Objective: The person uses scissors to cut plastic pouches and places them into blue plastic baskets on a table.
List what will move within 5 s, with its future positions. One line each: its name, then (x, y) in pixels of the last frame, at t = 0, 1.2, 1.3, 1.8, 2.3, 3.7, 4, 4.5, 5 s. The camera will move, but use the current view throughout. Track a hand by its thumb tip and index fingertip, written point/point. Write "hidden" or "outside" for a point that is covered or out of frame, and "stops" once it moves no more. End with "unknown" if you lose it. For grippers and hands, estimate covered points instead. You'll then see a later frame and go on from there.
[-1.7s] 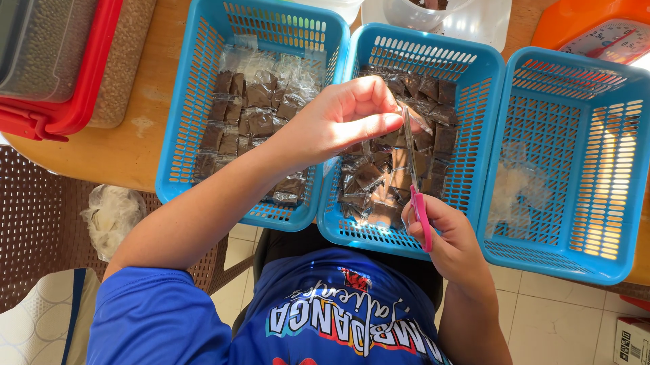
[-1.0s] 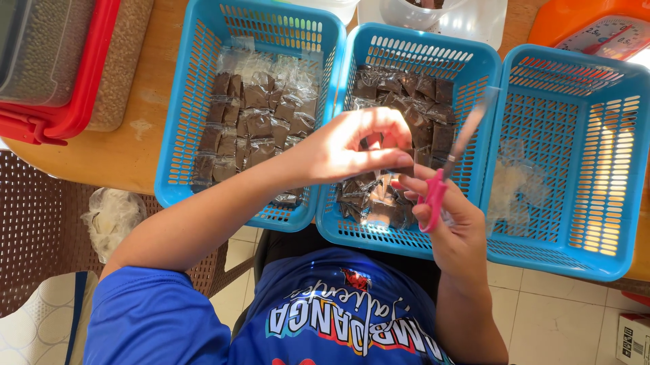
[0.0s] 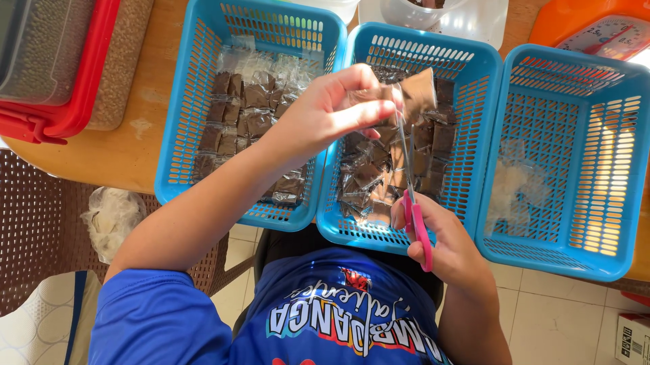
pink-handled scissors: (410, 193) (412, 184) (412, 184) (411, 183) (465, 170) (410, 184) stops
strip of clear pouches of brown powder: (398, 97) (404, 118) (404, 118) (383, 116) (400, 156) (413, 108) (417, 111) (420, 111) (420, 117)
left hand: (387, 109)/(365, 110) (399, 130)/(387, 133) (399, 130)/(388, 133) (403, 123)/(394, 129) (413, 174)/(412, 160) (395, 113)/(382, 111) (396, 117)/(384, 118) (395, 117)/(380, 116) (397, 120)/(381, 121)
right hand: (414, 246)/(396, 227) (407, 224)/(399, 228) (406, 222)/(400, 228) (405, 215)/(403, 229) (425, 204)/(417, 175) (410, 226)/(397, 220) (409, 223)/(400, 218) (404, 212)/(405, 222) (404, 215)/(405, 222)

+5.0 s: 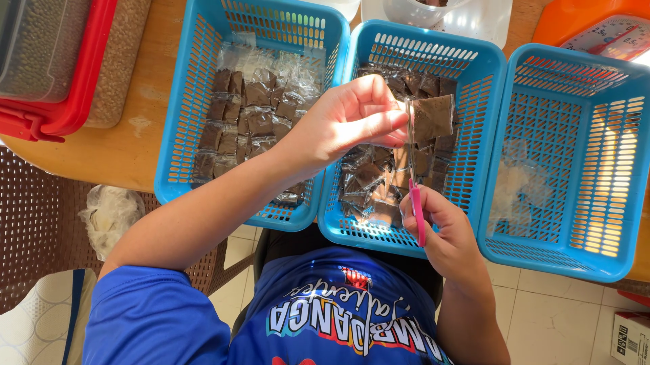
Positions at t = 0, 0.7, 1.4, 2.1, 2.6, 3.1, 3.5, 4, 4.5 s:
pink-handled scissors: (413, 180) (465, 171) (585, 173) (592, 175) (453, 209) (411, 195) (419, 188) (419, 184) (414, 185)
strip of clear pouches of brown powder: (425, 117) (407, 154) (539, 177) hidden hidden hidden hidden hidden hidden
strip of clear pouches of brown powder: (260, 122) (260, 122) (260, 122) (258, 134) (373, 113) (388, 115) (393, 122) stops
left hand: (401, 120)/(385, 121) (417, 146)/(414, 142) (288, 97)/(280, 75) (260, 131)/(250, 130) (381, 114)/(373, 113) (390, 107)/(392, 106) (394, 124)/(395, 120) (397, 125)/(406, 112) (389, 118)/(394, 116)
right hand: (406, 215)/(407, 223) (421, 207)/(411, 190) (563, 201)/(548, 197) (570, 203)/(559, 193) (442, 288)/(412, 212) (412, 248)/(386, 227) (420, 232)/(393, 224) (417, 227)/(396, 221) (408, 232)/(394, 221)

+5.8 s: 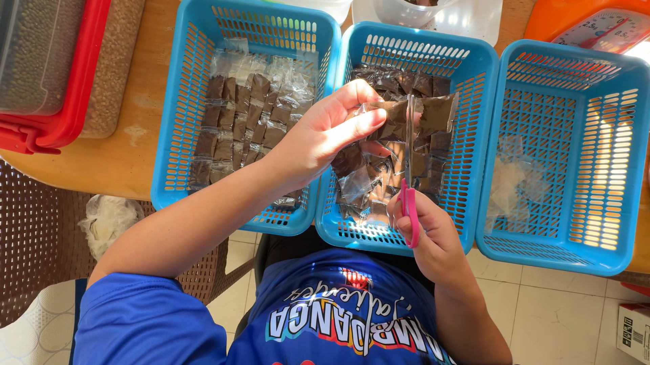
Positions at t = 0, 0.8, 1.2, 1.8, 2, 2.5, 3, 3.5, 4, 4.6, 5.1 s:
pink-handled scissors: (409, 180) (465, 168) (497, 161) (406, 195) (410, 197) (406, 199) (403, 196) (406, 193) (404, 189) (403, 187) (439, 174)
strip of clear pouches of brown powder: (390, 122) (391, 159) (397, 149) (365, 111) (368, 122) (368, 143) (367, 143) (369, 144) (369, 142) (361, 153) (381, 166)
left hand: (388, 116)/(393, 115) (404, 161)/(408, 150) (395, 156)/(392, 156) (371, 111)/(358, 122) (379, 126)/(358, 133) (376, 156)/(362, 134) (374, 157)/(361, 133) (373, 136)/(364, 126) (373, 135)/(363, 126) (375, 140)/(361, 132) (398, 166)/(400, 155)
right hand: (401, 220)/(394, 231) (419, 204)/(408, 176) (444, 195)/(435, 170) (415, 251)/(394, 230) (422, 251)/(397, 232) (423, 252)/(412, 245) (413, 243)/(410, 243) (415, 239)/(412, 242) (403, 229)/(404, 238) (403, 227)/(409, 239) (401, 213)/(396, 183)

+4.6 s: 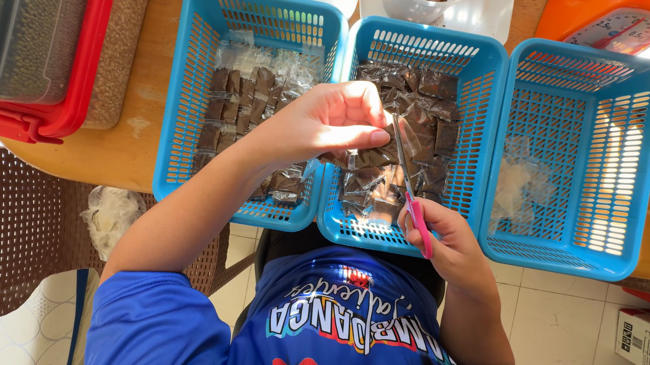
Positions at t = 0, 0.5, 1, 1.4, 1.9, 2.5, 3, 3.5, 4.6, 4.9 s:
pink-handled scissors: (408, 187) (446, 174) (487, 165) (403, 199) (409, 186) (409, 182) (409, 182) (405, 182) (402, 186) (402, 188)
strip of clear pouches of brown powder: (368, 150) (387, 165) (399, 138) (385, 97) (397, 115) (398, 113) (386, 113) (392, 111) (391, 117) (391, 122)
left hand: (382, 138)/(367, 129) (404, 164)/(407, 154) (391, 139)/(393, 136) (378, 100)/(360, 104) (390, 119)/(368, 119) (390, 119)/(370, 120) (389, 120)/(375, 120) (385, 123)/(369, 117) (386, 131)/(362, 125) (385, 136)/(367, 134)
right hand: (407, 227)/(413, 239) (406, 213)/(401, 182) (435, 199)/(432, 177) (410, 256)/(393, 231) (412, 235)/(400, 228) (407, 225)/(403, 228) (405, 221)/(406, 230) (402, 223)/(404, 231) (400, 226)/(401, 232) (398, 227)/(401, 236)

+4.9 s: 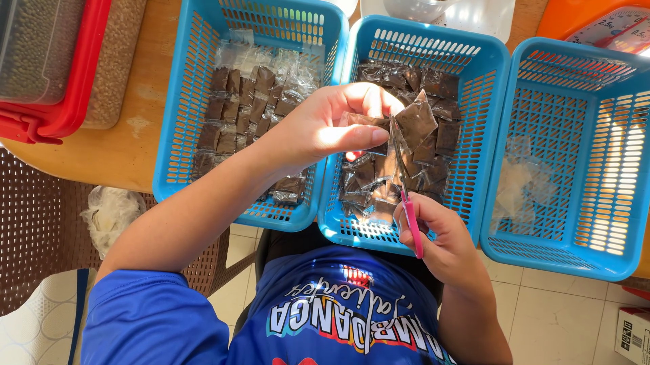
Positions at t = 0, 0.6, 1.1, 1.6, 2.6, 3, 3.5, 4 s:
pink-handled scissors: (403, 188) (457, 177) (496, 167) (415, 198) (406, 183) (417, 181) (409, 183) (410, 181)
strip of clear pouches of brown powder: (392, 122) (385, 142) (419, 152) (403, 91) (410, 115) (411, 116) (417, 115) (420, 112)
left hand: (386, 136)/(368, 134) (403, 153)/(392, 146) (400, 153)/(399, 149) (378, 93)/(369, 95) (395, 128)/(382, 122) (390, 121)/(370, 119) (394, 120)/(385, 120) (395, 122)/(384, 122)
right hand: (399, 227)/(402, 236) (422, 221)/(407, 212) (452, 205)/(439, 172) (414, 257)/(391, 220) (406, 225)/(395, 221) (413, 223)/(400, 218) (401, 232)/(395, 221) (403, 225)/(397, 224)

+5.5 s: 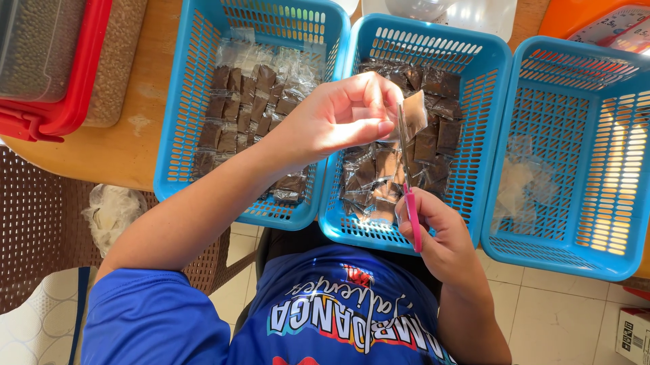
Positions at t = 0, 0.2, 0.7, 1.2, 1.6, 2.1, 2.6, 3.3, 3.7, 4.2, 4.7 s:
pink-handled scissors: (407, 180) (405, 181) (405, 181) (407, 179) (406, 179) (408, 179) (407, 178) (445, 177) (589, 173) (559, 170) (580, 172)
strip of clear pouches of brown powder: (406, 116) (412, 117) (408, 112) (417, 117) (415, 115) (416, 119) (416, 118) (400, 156) (527, 182) hidden hidden
strip of clear pouches of brown powder: (213, 120) (213, 120) (213, 120) (213, 120) (213, 120) (213, 120) (213, 120) (213, 120) (208, 129) (204, 137) (201, 141)
left hand: (393, 126)/(381, 128) (392, 125)/(379, 128) (392, 134)/(375, 127) (392, 120)/(380, 104) (392, 113)/(377, 114) (395, 119)/(377, 116) (394, 117)/(378, 117) (411, 150)/(408, 141) (347, 132)/(351, 98) (209, 141)/(218, 128) (203, 140)/(203, 125)
right hand: (399, 222)/(403, 235) (398, 221)/(402, 234) (400, 220)/(401, 227) (400, 219)/(401, 228) (402, 220)/(401, 226) (401, 219)/(401, 227) (401, 217)/(400, 224) (411, 212)/(404, 181) (543, 191)/(539, 173) (550, 202)/(556, 221) (564, 197)/(566, 191)

